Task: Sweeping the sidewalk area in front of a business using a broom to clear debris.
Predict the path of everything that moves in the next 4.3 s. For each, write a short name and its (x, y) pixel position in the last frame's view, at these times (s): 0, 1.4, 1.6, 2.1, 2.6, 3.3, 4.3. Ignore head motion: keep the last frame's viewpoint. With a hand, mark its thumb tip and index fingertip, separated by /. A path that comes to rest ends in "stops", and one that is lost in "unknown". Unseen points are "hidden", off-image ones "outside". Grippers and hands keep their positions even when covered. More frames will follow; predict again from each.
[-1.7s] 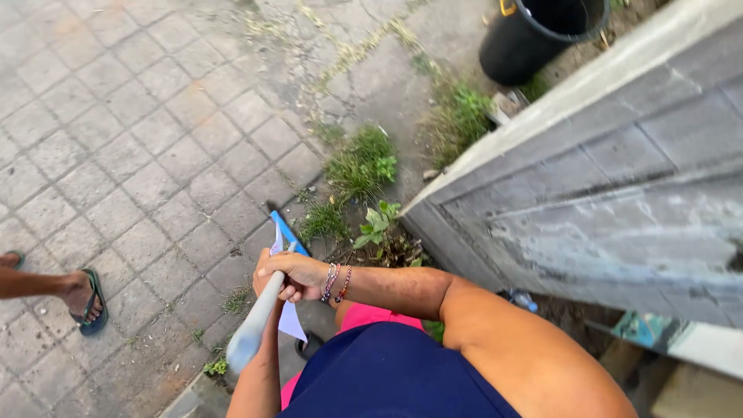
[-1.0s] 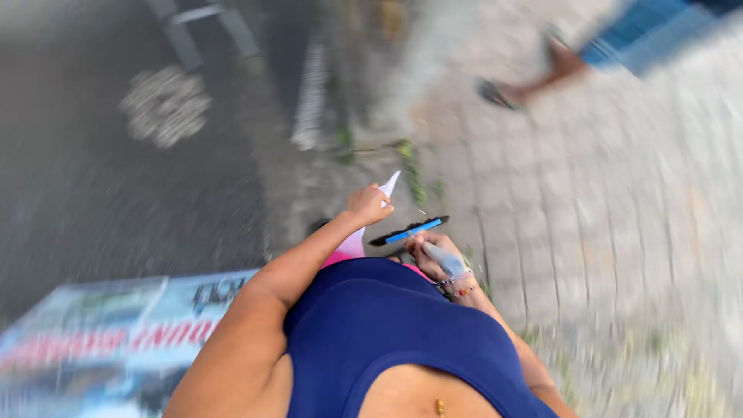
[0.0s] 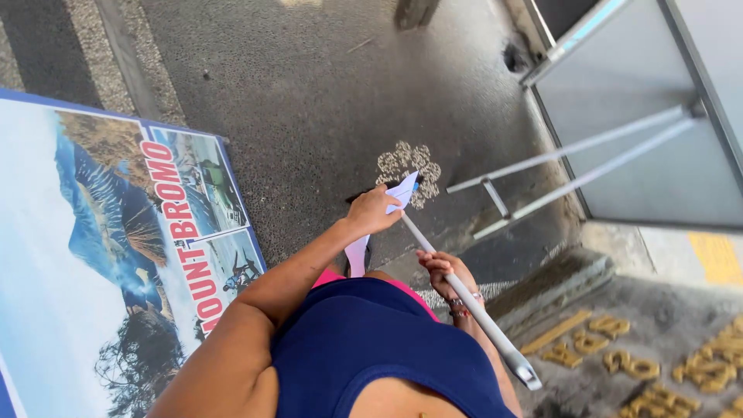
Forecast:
blue broom with white handle: (425, 245) outside outside outside outside outside outside
white printed paper sheet: (389, 207) outside outside outside outside outside outside
left hand: (400, 213)/(398, 205) outside outside outside outside outside outside
right hand: (435, 252)/(423, 251) outside outside outside outside outside outside

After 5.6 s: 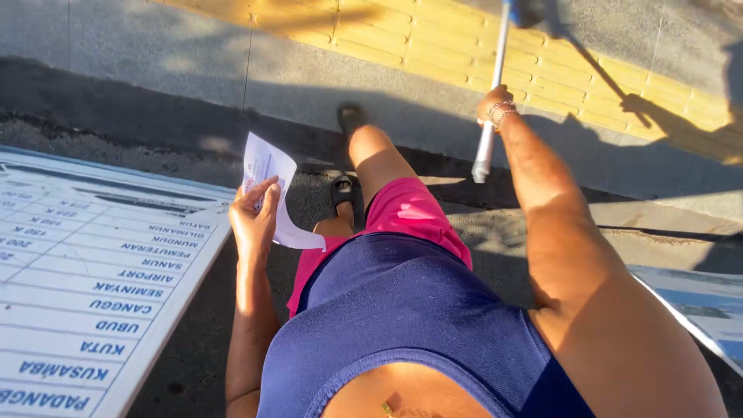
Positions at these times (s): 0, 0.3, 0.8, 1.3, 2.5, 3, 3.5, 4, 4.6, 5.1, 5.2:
blue broom with white handle: (498, 70) (395, 80) outside (192, 96) outside outside outside outside outside (302, 95) outside
white printed paper sheet: (274, 192) (271, 109) (206, 101) (20, 21) outside outside outside outside outside outside outside
left hand: (274, 196)/(273, 188) (275, 111)/(271, 104) (186, 86)/(185, 83) outside outside outside outside outside outside outside outside
right hand: (474, 122)/(482, 120) (423, 132)/(428, 125) (426, 32)/(430, 29) (225, 104)/(228, 103) outside outside outside outside outside (284, 61)/(282, 63) outside

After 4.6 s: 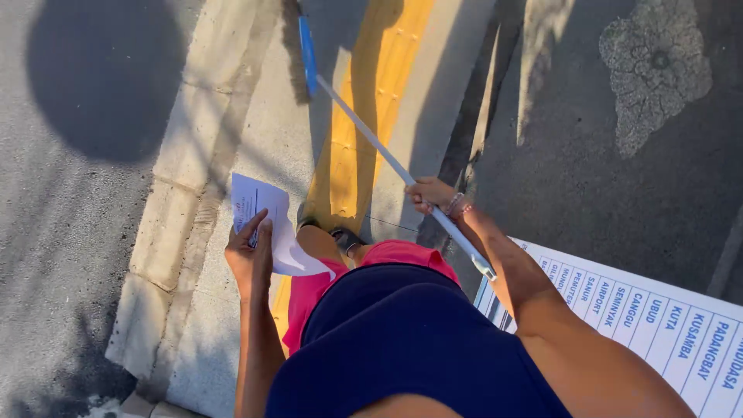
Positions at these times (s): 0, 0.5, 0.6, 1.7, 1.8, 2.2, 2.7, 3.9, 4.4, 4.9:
blue broom with white handle: (383, 152) (443, 162) (353, 121) outside outside outside outside outside outside outside
white printed paper sheet: (274, 230) (260, 108) (261, 49) outside outside outside outside outside outside outside
left hand: (264, 224)/(260, 214) (248, 94)/(246, 91) (258, 33)/(256, 30) outside outside outside outside outside outside outside
right hand: (404, 191)/(410, 194) (415, 172)/(418, 173) (347, 134)/(351, 135) outside outside outside outside outside outside outside

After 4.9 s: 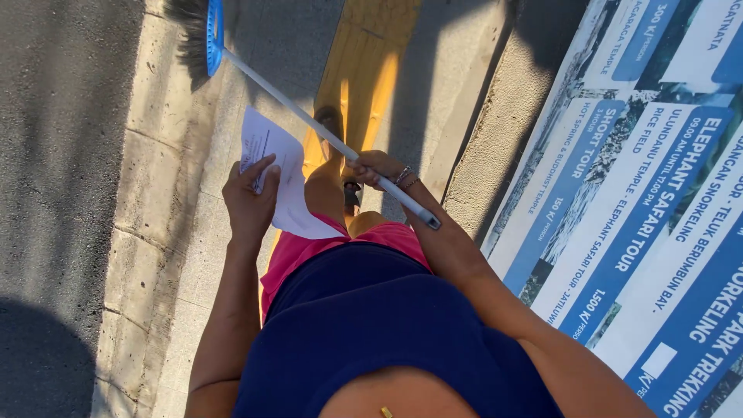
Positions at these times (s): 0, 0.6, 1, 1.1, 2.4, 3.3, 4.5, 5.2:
blue broom with white handle: (316, 125) (475, 57) outside outside (200, 272) outside outside outside
white printed paper sheet: (281, 176) (253, 67) (282, 67) (283, 80) (256, 417) outside outside outside
left hand: (275, 167)/(272, 155) (252, 61)/(246, 51) (280, 70)/(268, 65) (281, 81)/(268, 76) outside outside outside outside
right hand: (353, 164)/(357, 169) (457, 71)/(462, 71) outside outside (189, 268)/(192, 264) outside/(106, 417) outside outside

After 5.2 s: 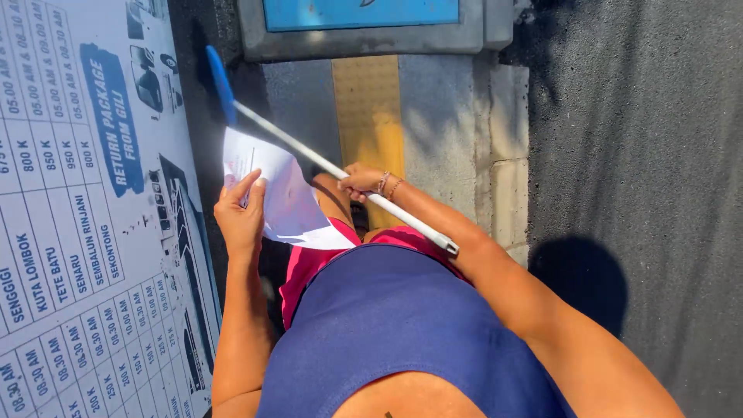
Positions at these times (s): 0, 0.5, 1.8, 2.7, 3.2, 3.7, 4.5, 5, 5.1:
blue broom with white handle: (319, 160) (506, 9) outside outside outside outside outside outside outside
white printed paper sheet: (279, 195) outside outside outside outside outside outside outside outside
left hand: (266, 184)/(261, 173) outside outside outside outside outside outside outside outside
right hand: (338, 188)/(344, 188) (475, 56)/(475, 63) outside outside outside outside outside outside outside

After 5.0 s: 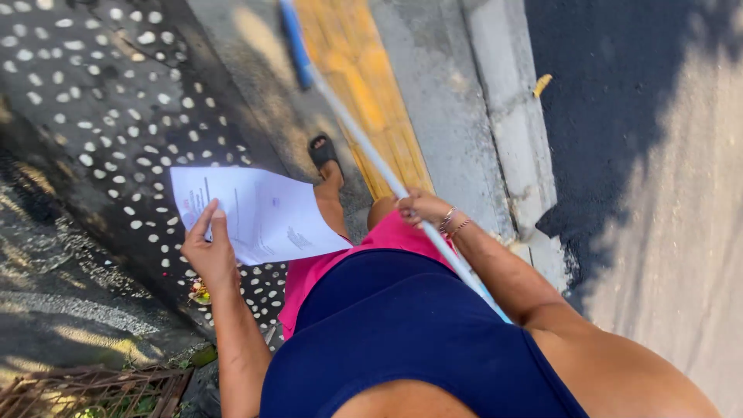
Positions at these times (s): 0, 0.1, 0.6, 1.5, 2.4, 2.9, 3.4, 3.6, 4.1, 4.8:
blue broom with white handle: (374, 157) (308, 166) (442, 15) outside outside outside outside outside outside outside
white printed paper sheet: (258, 216) (235, 203) (175, 156) outside outside outside hidden hidden outside outside
left hand: (218, 215)/(211, 205) (199, 200)/(193, 189) (142, 145)/(137, 135) outside outside unknown
right hand: (395, 205)/(392, 201) (342, 205)/(342, 204) (427, 61)/(430, 65) outside outside outside outside outside outside outside

